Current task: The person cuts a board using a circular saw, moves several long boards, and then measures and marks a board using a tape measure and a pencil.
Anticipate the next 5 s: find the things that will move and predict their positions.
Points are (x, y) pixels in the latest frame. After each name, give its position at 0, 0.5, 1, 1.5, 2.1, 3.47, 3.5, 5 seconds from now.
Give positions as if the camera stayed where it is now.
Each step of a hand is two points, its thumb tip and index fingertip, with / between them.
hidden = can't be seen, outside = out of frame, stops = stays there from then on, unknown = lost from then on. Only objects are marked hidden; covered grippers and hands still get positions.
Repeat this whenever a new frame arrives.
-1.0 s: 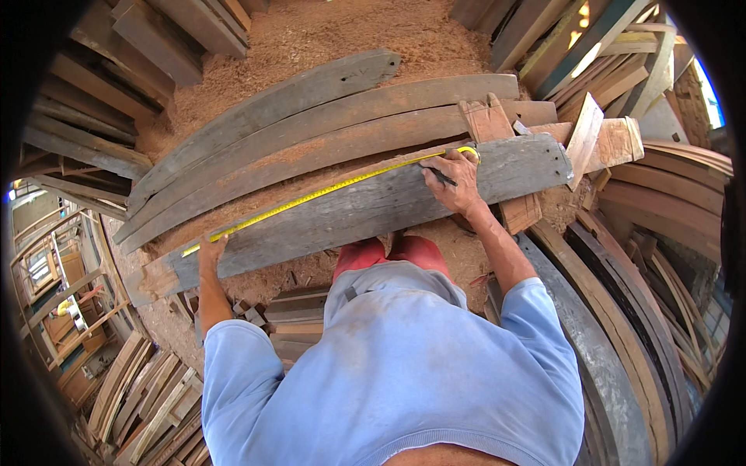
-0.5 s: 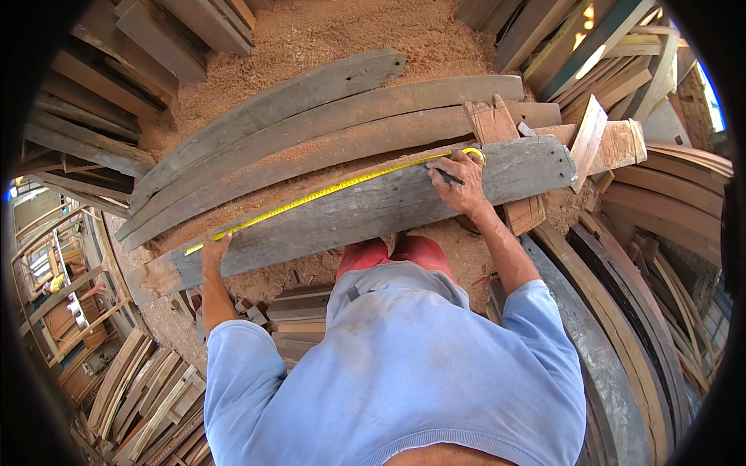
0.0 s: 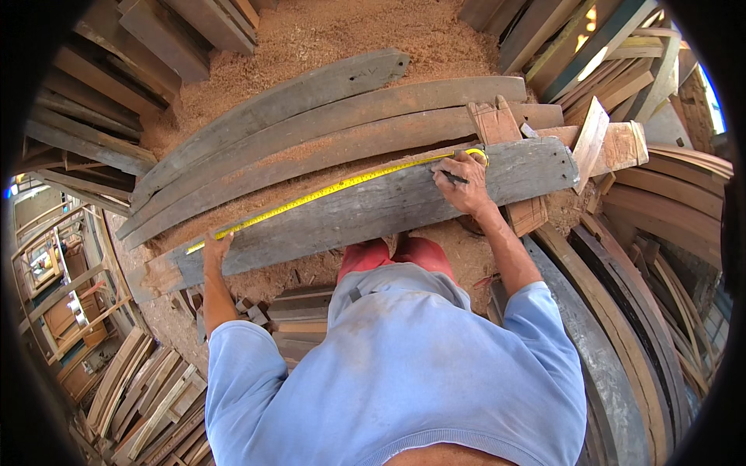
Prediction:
yellow tape measure: (344, 185) (342, 188) (326, 195) (371, 169) (478, 148) stops
dark pencil: (452, 176) (468, 171) (470, 145) hidden hidden hidden hidden hidden
left hand: (232, 234)/(205, 232) (232, 233)/(206, 232) (234, 233)/(208, 231) (296, 201)/(291, 190) (403, 163)/(403, 155) (416, 166)/(417, 163) stops
right hand: (438, 175)/(437, 168) (442, 170)/(439, 156) (463, 166)/(458, 139) (488, 150)/(473, 134) (551, 146)/(542, 136) (553, 149)/(541, 139) (553, 149)/(541, 139) (549, 143)/(541, 136)

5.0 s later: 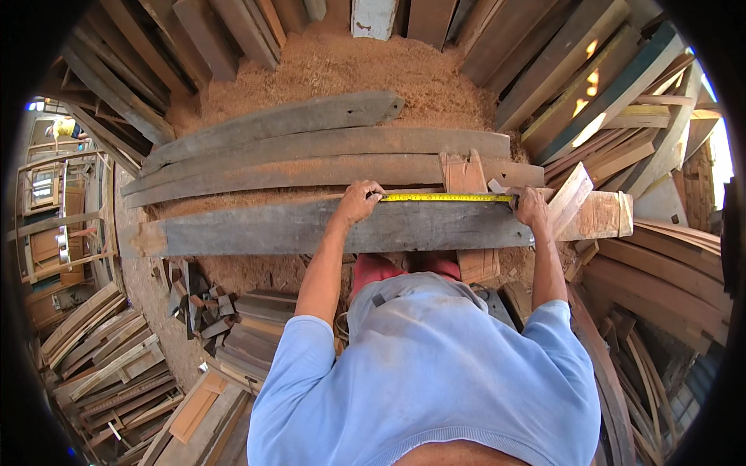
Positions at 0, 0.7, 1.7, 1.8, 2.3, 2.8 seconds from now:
yellow tape measure: (445, 198) (444, 197) (297, 210) (273, 206) (226, 216) (298, 207)
dark pencil: hidden hidden hidden (385, 189) (399, 184) (413, 179)
left hand: (379, 197)/(381, 194) (379, 197)/(380, 194) (215, 243)/(218, 257) (239, 240)/(237, 257) (262, 237)/(251, 247) (250, 236)/(247, 245)
right hand: (516, 201)/(510, 193) (513, 202)/(510, 194) (423, 221)/(420, 211) (385, 211)/(384, 200) (291, 214)/(294, 204) (415, 213)/(415, 194)

